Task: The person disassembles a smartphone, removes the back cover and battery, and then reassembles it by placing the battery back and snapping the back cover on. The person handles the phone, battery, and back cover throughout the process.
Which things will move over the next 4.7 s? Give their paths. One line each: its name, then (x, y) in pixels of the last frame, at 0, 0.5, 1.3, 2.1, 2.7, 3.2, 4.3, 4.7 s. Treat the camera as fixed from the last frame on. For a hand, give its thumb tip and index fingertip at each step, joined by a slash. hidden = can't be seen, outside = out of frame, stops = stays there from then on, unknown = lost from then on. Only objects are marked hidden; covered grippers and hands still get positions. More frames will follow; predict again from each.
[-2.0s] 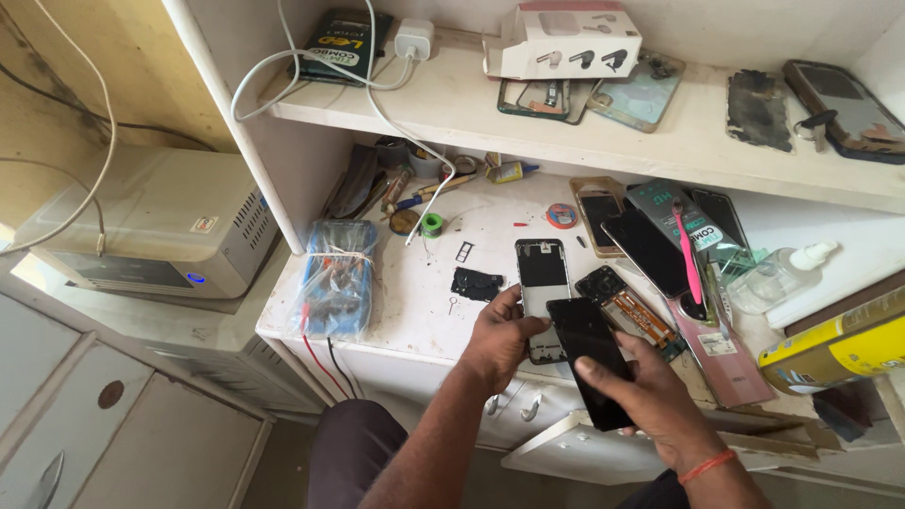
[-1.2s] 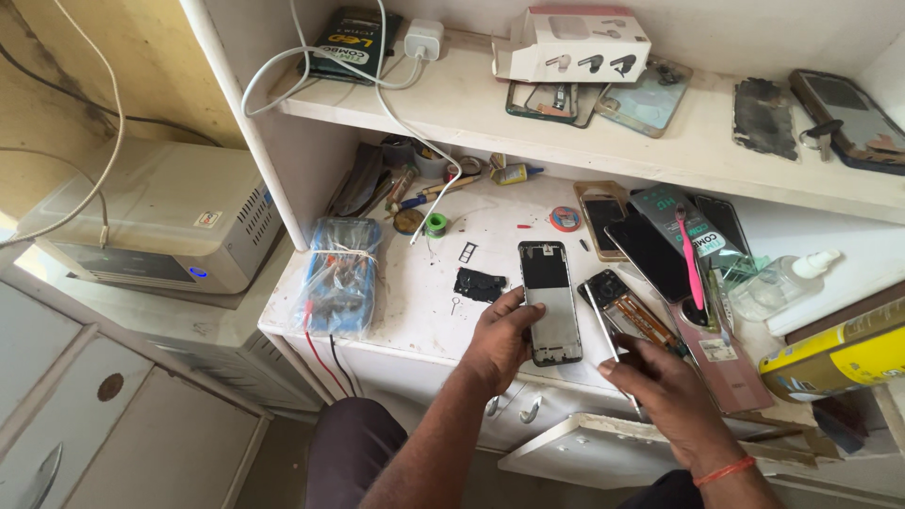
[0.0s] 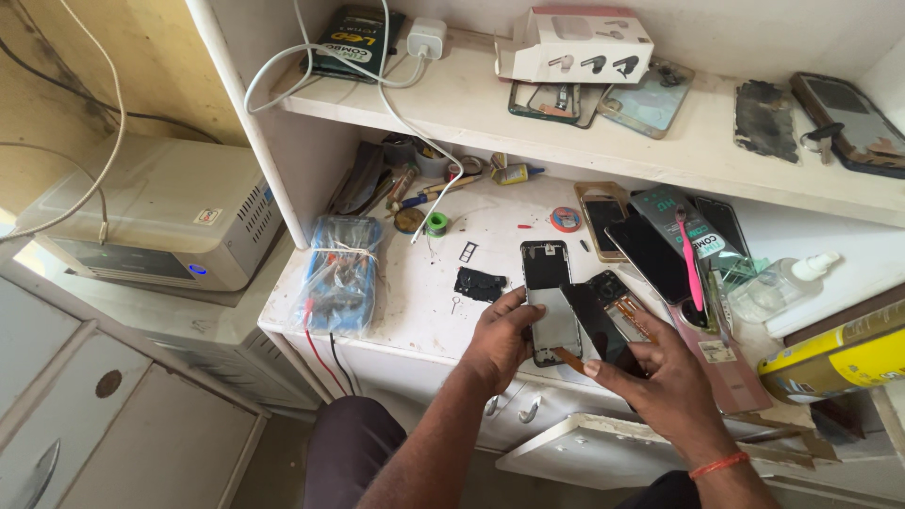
black phone display panel: (605, 339) (635, 299) (634, 319) (621, 313) (629, 290) (622, 292) (610, 311) (605, 308)
right hand: (592, 367)/(632, 315) (615, 326)/(663, 296) (615, 349)/(662, 304) (596, 337)/(631, 295) (591, 319)/(627, 271) (601, 320)/(608, 274) (584, 349)/(621, 293) (578, 339)/(627, 290)

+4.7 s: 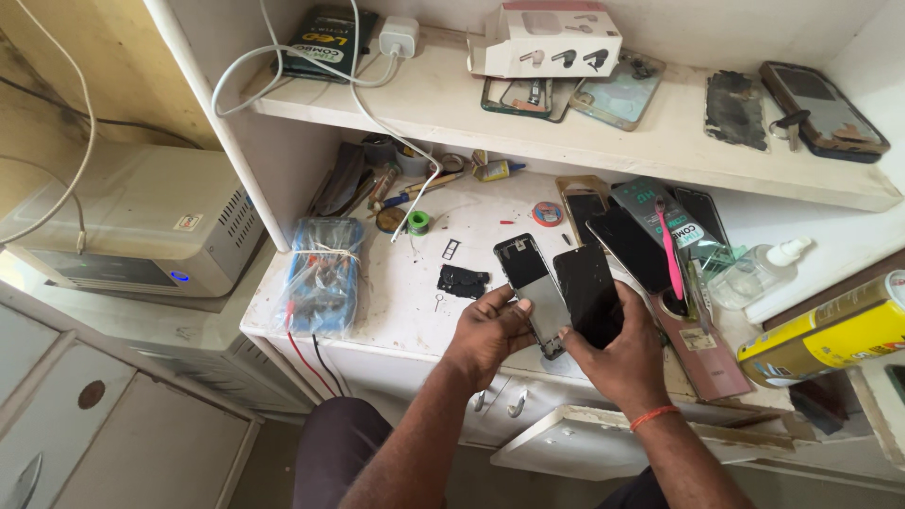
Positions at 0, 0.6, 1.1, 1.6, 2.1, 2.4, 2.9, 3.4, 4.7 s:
black phone display panel: (590, 300) (587, 303) (591, 312) (579, 301) (569, 288) (572, 287) (568, 279) (578, 280) (569, 277)
left hand: (528, 303)/(533, 291) (526, 301)/(534, 286) (522, 296)/(529, 283) (523, 297)/(527, 282) (533, 303)/(531, 283) (543, 315)/(532, 280) (558, 326)/(546, 281) (562, 331)/(547, 281) (571, 339)/(565, 322)
right hand: (564, 332)/(610, 282) (558, 334)/(609, 288) (564, 345)/(590, 296) (557, 324)/(568, 287) (561, 300)/(558, 277) (558, 307)/(560, 282) (555, 298)/(556, 276) (569, 293)/(569, 273) (562, 283)/(560, 284)

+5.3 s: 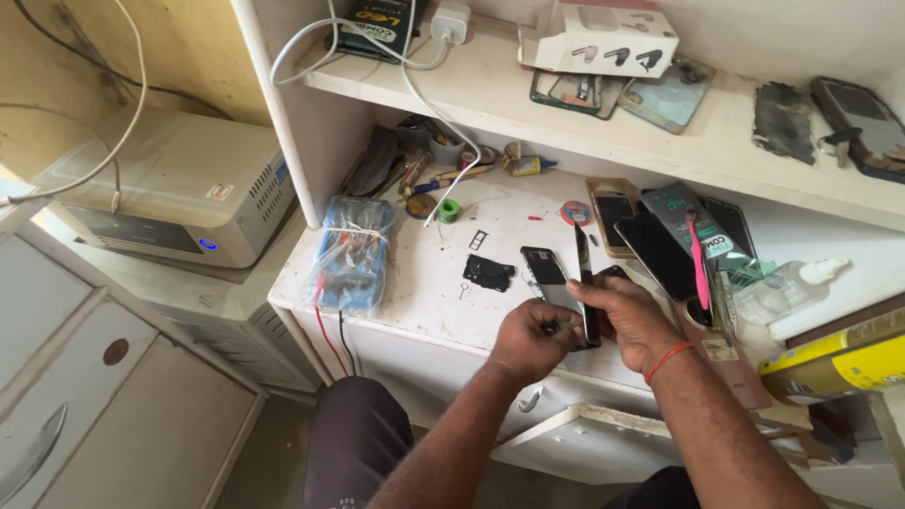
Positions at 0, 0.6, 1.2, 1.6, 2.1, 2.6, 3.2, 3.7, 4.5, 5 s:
black phone display panel: (585, 281) (576, 284) (569, 288) (570, 287) (570, 293) (567, 293) (565, 293) (565, 296) (561, 295) (556, 294)
left hand: (579, 333)/(577, 328) (565, 338)/(567, 331) (562, 342)/(561, 333) (549, 322)/(559, 318) (550, 319)/(559, 307) (553, 321)/(545, 277) (559, 320)/(539, 272) (558, 316)/(512, 259) (557, 317)/(540, 273) (559, 324)/(549, 278)
right hand: (575, 285)/(578, 289) (564, 287)/(564, 291) (552, 289)/(554, 290) (552, 292)/(555, 292) (553, 303)/(559, 297) (552, 305)/(554, 297) (551, 307)/(555, 298) (549, 308)/(555, 307) (546, 306)/(554, 303) (549, 297)/(568, 287)

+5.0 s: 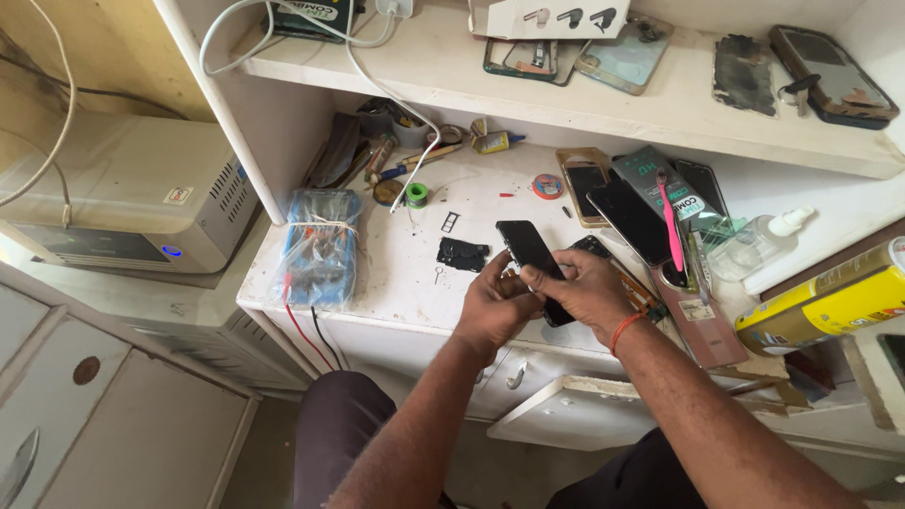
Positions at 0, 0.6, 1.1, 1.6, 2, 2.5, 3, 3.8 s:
opened smartphone body: (532, 271) (531, 264) (533, 261) (531, 271) (534, 282) (541, 279) stops
left hand: (540, 300)/(528, 255) (529, 293)/(507, 246) (537, 300)/(510, 247) (498, 259)/(512, 262) (498, 261)/(509, 256) (506, 262)/(513, 258) (507, 259)/(523, 269) (498, 258)/(516, 264)
right hand: (529, 273)/(548, 262) (558, 299)/(557, 279) (562, 298)/(561, 293) (567, 312)/(569, 307) (556, 275)/(559, 269) (542, 244)/(548, 238) (537, 231)/(543, 228) (549, 267)/(559, 239)

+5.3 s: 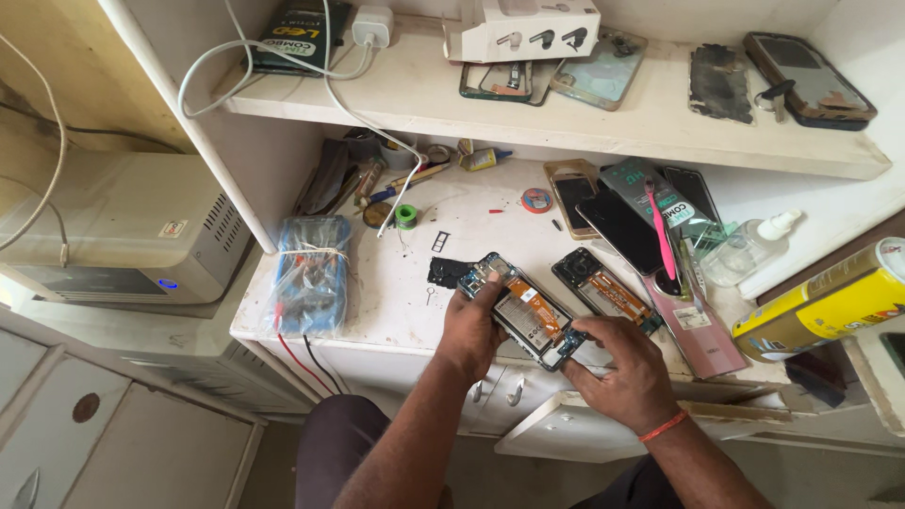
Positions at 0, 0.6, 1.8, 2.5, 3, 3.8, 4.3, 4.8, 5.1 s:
opened smartphone body: (523, 311) (522, 309) (524, 310) (525, 309) (524, 310) (537, 308) stops
left hand: (494, 275)/(501, 275) (517, 293)/(503, 278) (521, 297)/(504, 281) (523, 298)/(503, 279) (526, 299)/(505, 278) (517, 288)/(499, 273) (518, 306)/(516, 292) (521, 326)/(499, 322) (514, 332)/(496, 328)
right hand: (566, 365)/(579, 323) (569, 358)/(577, 323) (572, 360)/(572, 333) (570, 358)/(577, 323) (574, 360)/(571, 341) (544, 362)/(581, 307) (533, 350)/(577, 308) (551, 370)/(580, 326) (552, 380)/(580, 335)

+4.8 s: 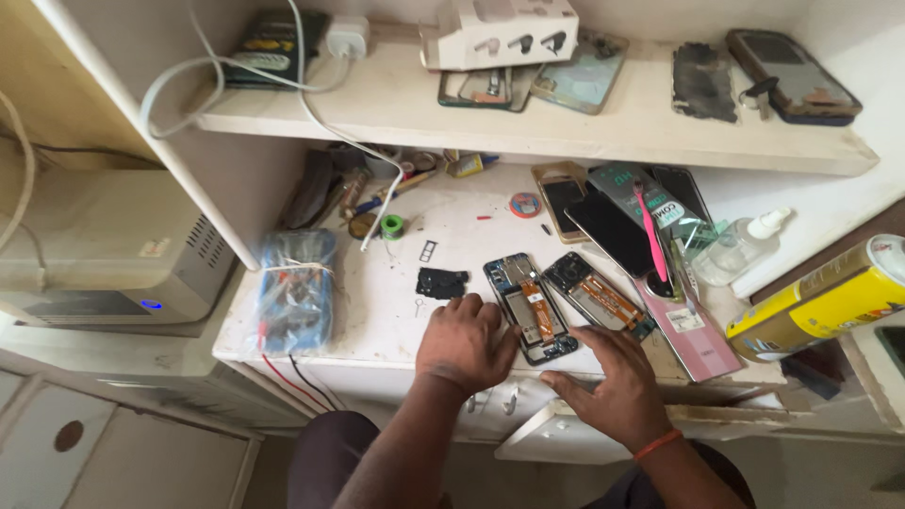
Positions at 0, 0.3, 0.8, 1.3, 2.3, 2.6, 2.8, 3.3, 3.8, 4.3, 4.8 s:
left hand: (514, 332)/(492, 329) (507, 340)/(489, 336) (505, 343)/(490, 324) (506, 345)/(497, 309) (514, 344)/(503, 314) stops
right hand: (546, 376)/(574, 330) (547, 387)/(574, 340) (544, 385)/(565, 344) (527, 373)/(538, 330) (535, 320)/(547, 282) (535, 319)/(546, 283) (530, 319)/(544, 281) (525, 294)/(544, 290) (545, 291)/(547, 287) (572, 285)/(553, 274) (568, 293)/(550, 280)

